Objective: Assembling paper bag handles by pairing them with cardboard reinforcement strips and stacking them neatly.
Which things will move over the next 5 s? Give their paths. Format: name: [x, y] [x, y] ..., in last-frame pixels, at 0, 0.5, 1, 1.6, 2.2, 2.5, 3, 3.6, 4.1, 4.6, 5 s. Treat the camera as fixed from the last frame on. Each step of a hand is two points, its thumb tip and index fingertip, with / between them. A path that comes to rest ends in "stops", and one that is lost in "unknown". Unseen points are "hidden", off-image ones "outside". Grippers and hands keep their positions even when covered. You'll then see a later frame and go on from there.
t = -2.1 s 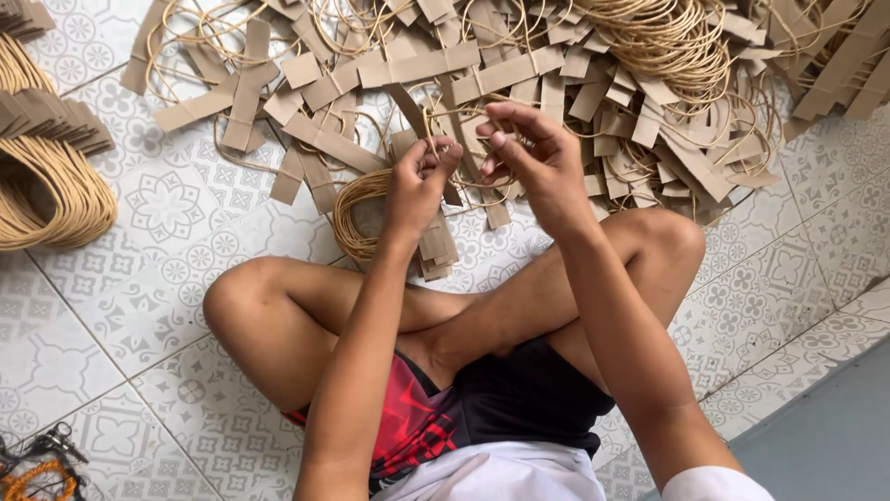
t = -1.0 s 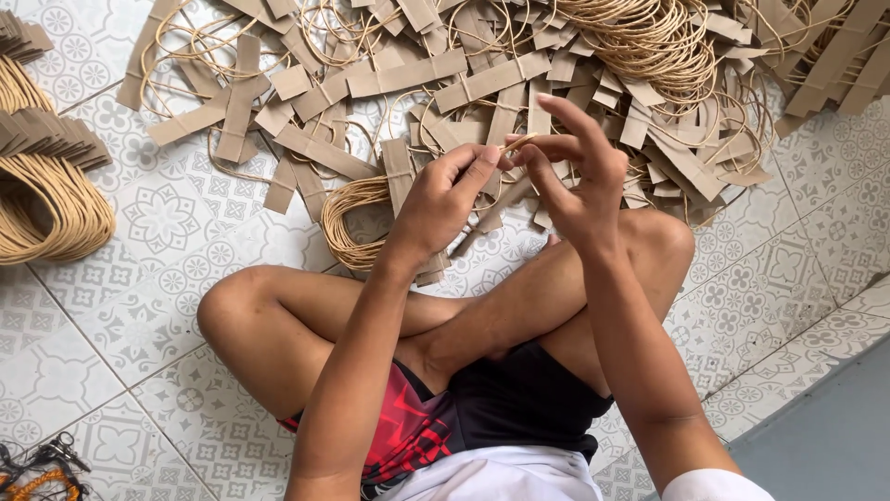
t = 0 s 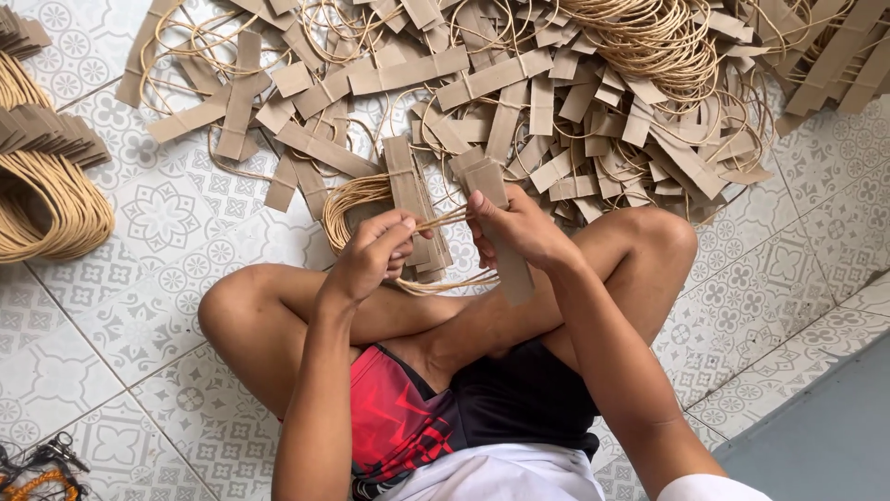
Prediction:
small bunch of paper handles with cardboard strips: [466, 234] [435, 251] [440, 232] [399, 196] [389, 212] hidden hidden hidden hidden hidden hidden
thick stack of paper handles with cardboard strips: [388, 213] [388, 213] [388, 213] [388, 213] [388, 213] [384, 227] [391, 225] [400, 224] [401, 216] [410, 232] [426, 246]
left hand: [411, 221]/[427, 232] [424, 181]/[424, 179] [384, 171]/[387, 171] [357, 198]/[359, 172] [364, 207]/[366, 179] [367, 206]/[374, 189] [368, 206]/[370, 196] [378, 221]/[371, 211] [390, 240]/[370, 183] [465, 284]/[441, 206] [492, 312]/[478, 249]
right hand: [470, 191]/[480, 235] [455, 260]/[440, 215] [562, 140]/[499, 132] [440, 216]/[440, 189] [405, 249]/[419, 199] [407, 225]/[394, 159] [407, 208]/[392, 141] [419, 212]/[423, 141] [416, 209]/[444, 125] [460, 280]/[435, 143] [446, 193]/[426, 171]

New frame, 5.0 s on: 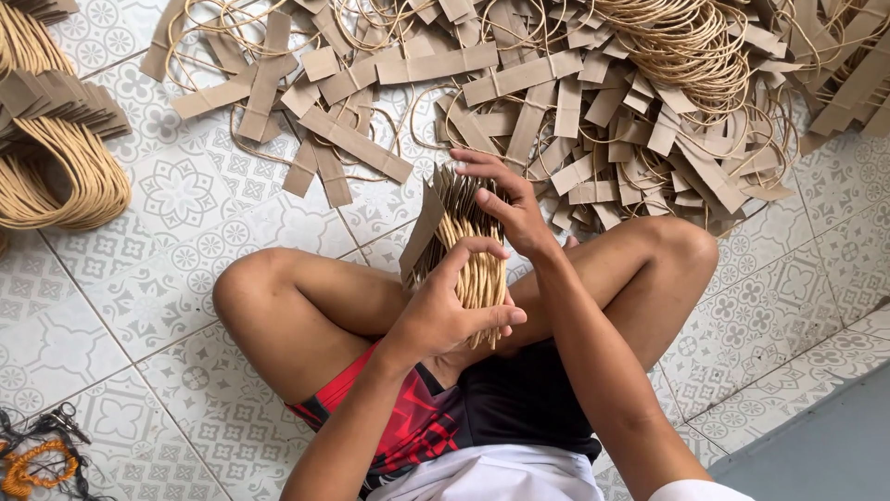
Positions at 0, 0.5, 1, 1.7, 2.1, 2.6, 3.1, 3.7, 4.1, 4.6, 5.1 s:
thick stack of paper handles with cardboard strips: [459, 250] [486, 255] [492, 258] [471, 245] [460, 238] [450, 217] [453, 181] [477, 147] [495, 143] [486, 143] [472, 147]
left hand: [516, 320]/[506, 255] [537, 337]/[535, 282] [517, 331]/[513, 269] [530, 343]/[525, 280] [441, 276]/[419, 193] [412, 219]/[391, 158] [368, 157]/[352, 125] [342, 200]/[374, 147] [327, 209]/[356, 153] [404, 222]/[354, 187] [411, 214]/[361, 177]
right hand: [474, 195]/[454, 171] [445, 210]/[445, 190] [469, 167]/[452, 156] [470, 204]/[473, 135] [500, 247]/[440, 268] [461, 224]/[453, 205] [456, 190]/[466, 174] [465, 184]/[484, 152] [483, 173]/[509, 152] [479, 177]/[479, 152] [488, 208]/[484, 152]

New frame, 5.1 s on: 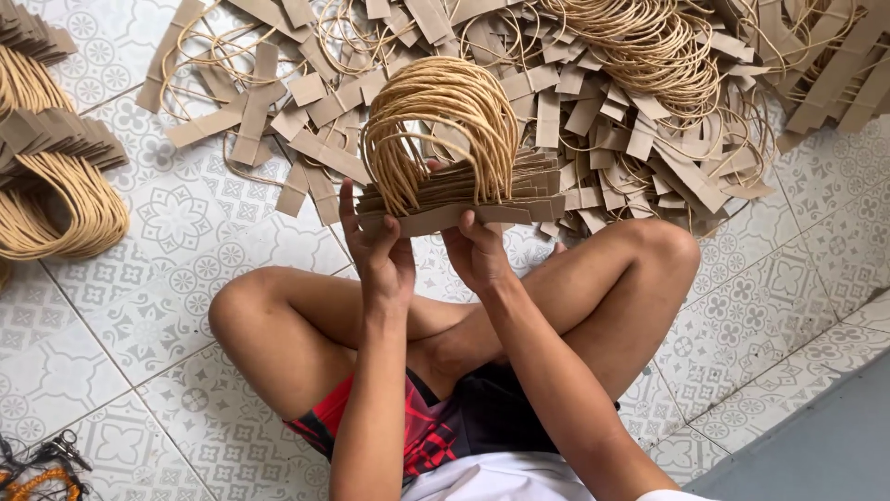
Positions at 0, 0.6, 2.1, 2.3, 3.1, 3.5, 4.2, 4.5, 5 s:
thick stack of paper handles with cardboard strips: [449, 156] [430, 159] [424, 170] [424, 166] [416, 182] [370, 192] [387, 221] [391, 168] [414, 163]
left hand: [394, 223]/[345, 191] [387, 230]/[351, 180] [355, 193]/[371, 195] [354, 188]/[366, 190] [397, 230]/[366, 191] [341, 227]/[318, 171] [345, 217]/[333, 204] [358, 236]/[335, 198] [366, 212]/[357, 183]
right hand: [465, 213]/[460, 160] [476, 218]/[496, 169] [492, 184]/[488, 185] [491, 181]/[487, 184] [472, 208]/[471, 184] [423, 217]/[419, 167] [428, 207]/[414, 179] [442, 213]/[441, 173] [474, 192]/[472, 171]

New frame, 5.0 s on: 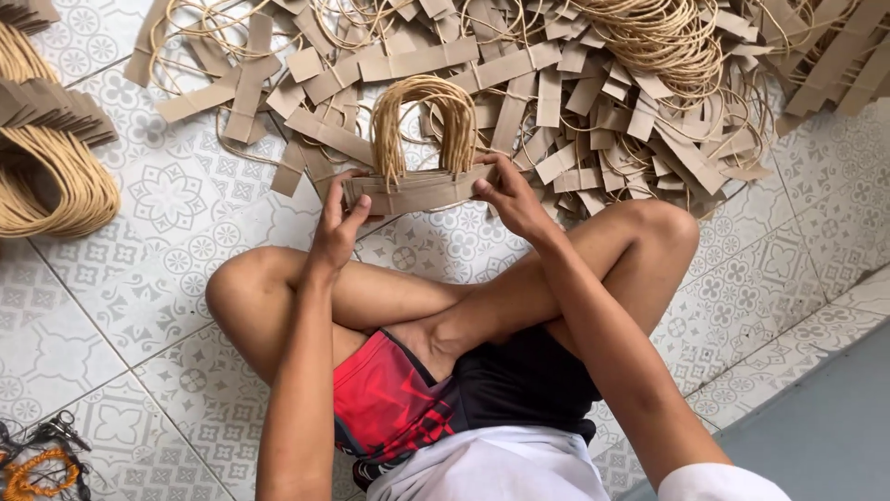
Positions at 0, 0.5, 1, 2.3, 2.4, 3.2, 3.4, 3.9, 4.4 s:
left hand: [371, 199]/[363, 170] [360, 181]/[352, 162] [355, 177]/[365, 164] [380, 196]/[363, 156] [375, 193]/[361, 153] [402, 189]/[344, 144] [397, 201]/[352, 155] [390, 190]/[361, 160] [393, 192]/[363, 159]
right hand: [479, 181]/[477, 160] [464, 177]/[462, 169] [455, 177]/[446, 161] [476, 169]/[466, 154] [476, 169]/[467, 154] [463, 170]/[473, 141] [460, 180]/[465, 147] [456, 181]/[459, 156] [466, 176]/[467, 156]

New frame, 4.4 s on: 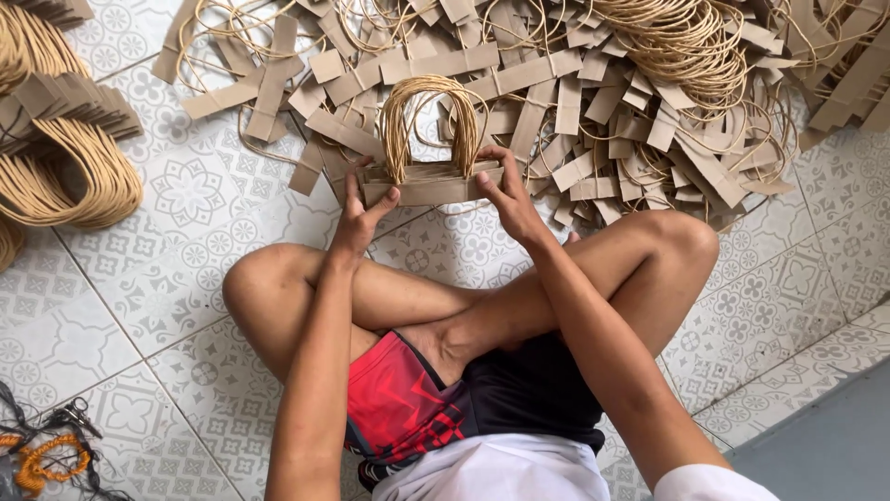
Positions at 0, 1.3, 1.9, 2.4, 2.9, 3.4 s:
thick stack of paper handles with cardboard strips: [430, 147] [434, 159] [427, 148] [428, 194] [421, 188] [419, 187]
left hand: [403, 189]/[373, 155] [400, 208]/[374, 165] [402, 204]/[381, 177] [412, 221]/[341, 134] [373, 184]/[380, 78] [400, 182]/[390, 126]
right hand: [478, 174]/[478, 153] [476, 191]/[487, 146] [468, 180]/[478, 150] [467, 189]/[468, 165] stops

